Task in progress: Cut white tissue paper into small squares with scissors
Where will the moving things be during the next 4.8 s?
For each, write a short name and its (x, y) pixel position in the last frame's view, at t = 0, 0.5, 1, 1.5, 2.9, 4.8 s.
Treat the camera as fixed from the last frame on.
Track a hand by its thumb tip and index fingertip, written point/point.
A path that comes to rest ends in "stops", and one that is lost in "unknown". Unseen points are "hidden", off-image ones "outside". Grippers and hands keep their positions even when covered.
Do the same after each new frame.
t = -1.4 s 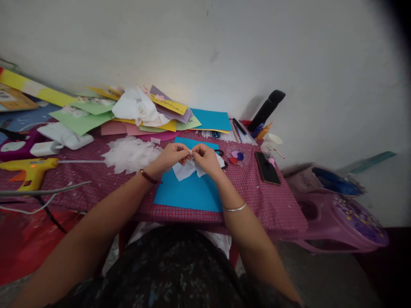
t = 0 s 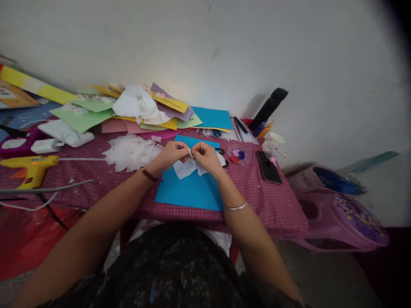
thin white tissue sheet: (184, 168) (185, 168) (186, 168) (185, 168) (185, 168) (186, 154)
left hand: (189, 153)/(190, 154) (191, 153)/(191, 155) (192, 154)/(191, 156) (190, 154)/(190, 157) (193, 154)/(194, 156) (189, 141)/(187, 148)

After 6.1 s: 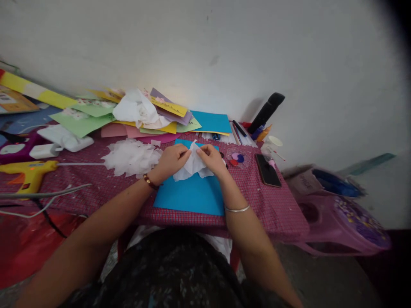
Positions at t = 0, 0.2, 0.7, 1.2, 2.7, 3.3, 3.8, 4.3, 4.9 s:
thin white tissue sheet: (191, 163) (194, 163) (193, 152) (187, 159) (195, 166) (191, 152) (192, 159) stops
left hand: (190, 151)/(185, 160) (196, 159)/(193, 164) (184, 145)/(182, 154) (186, 148)/(181, 151) (193, 160)/(190, 163) (194, 150)/(193, 154) (193, 156)/(182, 163) (193, 156)/(186, 164) (193, 155)/(183, 162)
right hand: (198, 150)/(199, 152) (197, 155)/(201, 157) (205, 149)/(209, 154) (195, 153)/(199, 158) (196, 153)/(199, 157) (193, 155)/(192, 155) (198, 150)/(197, 152) (194, 153)/(194, 153) (197, 153)/(199, 155)

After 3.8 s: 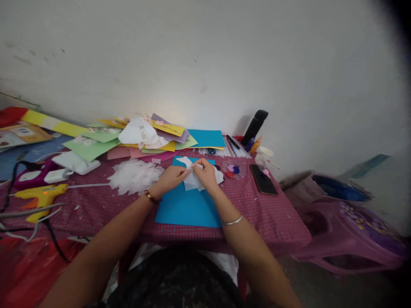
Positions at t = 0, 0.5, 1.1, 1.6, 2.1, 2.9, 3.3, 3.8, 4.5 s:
left hand: (191, 171)/(181, 178) (190, 171)/(184, 179) (190, 170)/(181, 177) (190, 168)/(182, 175) (189, 167)/(181, 173) (187, 166)/(184, 167) (187, 173)/(185, 172) (184, 173)/(184, 174) (192, 174)/(186, 179)
right hand: (194, 166)/(194, 167) (191, 168)/(191, 168) (194, 168)/(196, 170) (198, 165)/(197, 156) (190, 174)/(186, 165) (195, 170)/(188, 166) (190, 173)/(187, 168) (193, 170)/(191, 172) (196, 166)/(195, 169)

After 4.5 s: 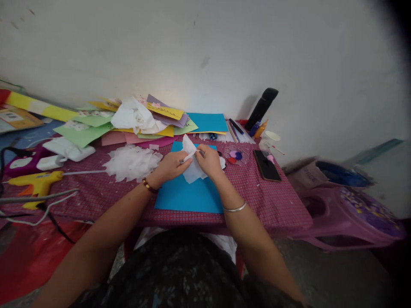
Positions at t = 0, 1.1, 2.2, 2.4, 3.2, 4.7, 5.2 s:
thin white tissue sheet: (191, 161) (189, 163) (196, 163) (193, 161) (187, 155) (184, 160) (189, 170)
left hand: (191, 160)/(185, 166) (184, 156)/(183, 159) (194, 167)/(195, 169) (182, 154)/(179, 159) (178, 146)/(175, 148) (177, 143)/(170, 153) (188, 155)/(181, 163)
right hand: (196, 152)/(195, 155) (191, 154)/(192, 149) (202, 150)/(204, 154) (204, 146)/(207, 153) (205, 143)/(204, 147) (193, 153)/(198, 160) (194, 152)/(194, 151)

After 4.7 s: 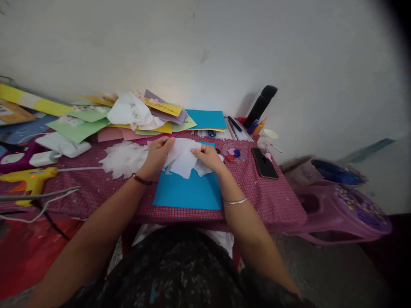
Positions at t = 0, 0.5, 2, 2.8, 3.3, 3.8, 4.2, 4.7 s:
thin white tissue sheet: (182, 157) (187, 167) (189, 167) (182, 164) (172, 152) (166, 146) (176, 144) (177, 119)
thin white tissue sheet: hidden hidden hidden hidden (198, 149) (194, 151) (193, 146) (184, 121)
left hand: (175, 140)/(168, 150) (186, 152)/(179, 161) (191, 158)/(181, 165) (186, 153)/(186, 140) (166, 133)/(161, 137) (165, 136)/(165, 131) (190, 158)/(193, 139) (176, 103)/(176, 103)
right hand: (191, 150)/(197, 157) (193, 149)/(192, 148) (191, 156)/(190, 151) (192, 152)/(195, 152) (207, 144)/(208, 146) (200, 144)/(200, 144) (198, 137)/(189, 139) (226, 136)/(222, 136)

